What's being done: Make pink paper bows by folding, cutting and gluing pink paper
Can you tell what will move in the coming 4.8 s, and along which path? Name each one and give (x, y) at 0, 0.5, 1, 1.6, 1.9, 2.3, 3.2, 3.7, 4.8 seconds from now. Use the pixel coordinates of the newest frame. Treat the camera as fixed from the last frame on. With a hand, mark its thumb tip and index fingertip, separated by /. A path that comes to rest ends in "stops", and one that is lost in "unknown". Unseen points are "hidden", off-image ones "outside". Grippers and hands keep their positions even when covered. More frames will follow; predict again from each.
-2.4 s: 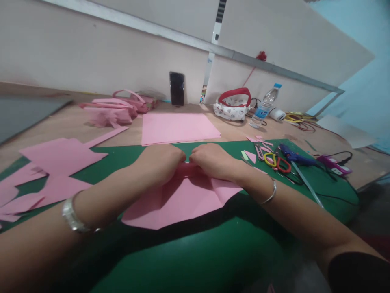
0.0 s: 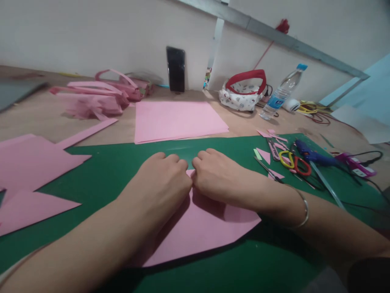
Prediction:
creased pink paper sheet: (196, 224) (189, 211) (184, 212) (185, 214) (188, 225) (187, 225) (191, 212) (198, 220) (188, 213)
left hand: (172, 197)/(173, 202) (176, 177)/(172, 185) (159, 173)/(161, 182) (164, 182)/(161, 191) (173, 183)/(167, 192) (168, 186)/(169, 192) (171, 166)/(187, 157) (183, 179)/(186, 183) (151, 178)/(156, 192)
right hand: (197, 176)/(204, 185) (206, 167)/(208, 171) (212, 172)/(208, 176) (211, 175)/(208, 178) (213, 172)/(207, 175) (215, 179)/(209, 182) (217, 184)/(204, 179) (203, 177)/(204, 183) (212, 176)/(212, 177)

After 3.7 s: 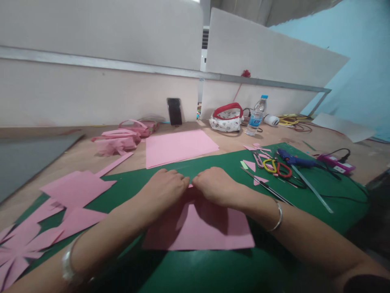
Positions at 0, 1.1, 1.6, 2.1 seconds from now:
creased pink paper sheet: (196, 221) (187, 214) (188, 192) (201, 143)
left hand: (182, 189)/(185, 193) (160, 189)/(163, 199) (185, 165)/(182, 136) (203, 173)/(197, 155)
right hand: (198, 186)/(200, 192) (204, 185)/(205, 186) (202, 173)/(199, 173) (202, 160)/(201, 151)

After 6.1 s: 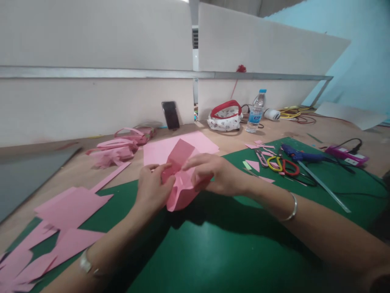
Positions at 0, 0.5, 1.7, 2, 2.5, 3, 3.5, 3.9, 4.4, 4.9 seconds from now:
creased pink paper sheet: (182, 177) (194, 178) (196, 172) (191, 167) (183, 159) (177, 157) (182, 157) (181, 158) (188, 163) (179, 160)
right hand: (196, 190)/(197, 187) (205, 166)/(206, 162) (205, 159)/(204, 158) (205, 151)/(204, 144) (196, 177)/(202, 184) (196, 181)/(199, 182) (195, 179)/(202, 180) (196, 182)/(197, 184) (199, 191)/(198, 191) (200, 190)/(202, 192)

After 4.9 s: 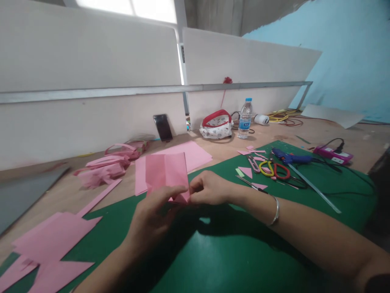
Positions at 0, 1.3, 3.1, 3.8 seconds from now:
creased pink paper sheet: (168, 175) (167, 176) (176, 153) (174, 162)
left hand: (181, 203)/(185, 191) (181, 204)/(180, 206) (154, 178)/(126, 167) (160, 188)/(156, 179)
right hand: (191, 204)/(193, 206) (188, 217)/(192, 213) (188, 188)/(188, 187) (183, 186)/(184, 179)

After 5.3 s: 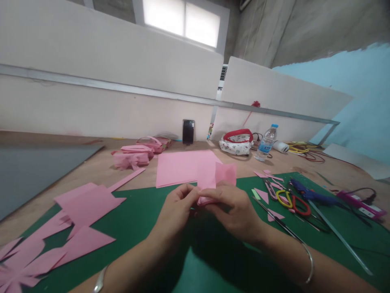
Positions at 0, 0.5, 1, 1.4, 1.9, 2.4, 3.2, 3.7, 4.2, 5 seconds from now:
creased pink paper sheet: (214, 178) (215, 174) (219, 174) (218, 173) (230, 178) (241, 182) (229, 184) (207, 169) (207, 172) (211, 177)
right hand: (207, 203)/(197, 195) (207, 206)/(206, 198) (209, 199)/(210, 198) (213, 187)/(215, 175) (219, 194)/(219, 205) (214, 201)/(218, 217) (217, 198)/(219, 212) (216, 190)/(210, 184) (213, 193)/(211, 199) (210, 204)/(208, 208)

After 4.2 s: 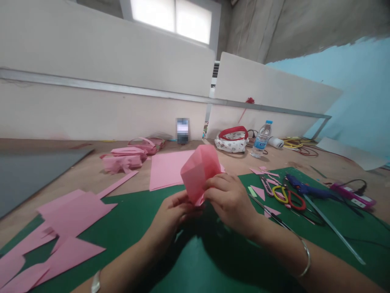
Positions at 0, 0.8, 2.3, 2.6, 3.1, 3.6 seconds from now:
creased pink paper sheet: (200, 173) (205, 177) (208, 190) (206, 190) (209, 190) (210, 198)
left hand: (202, 204)/(204, 193) (198, 198)/(197, 195) (189, 206)/(190, 208) (190, 206)/(190, 209) (192, 208)/(193, 209) (197, 190)/(195, 203)
right hand: (208, 194)/(205, 201) (206, 205)/(203, 210) (216, 219)/(213, 222) (221, 221)/(217, 223) (213, 219)/(211, 220) (220, 209)/(214, 205)

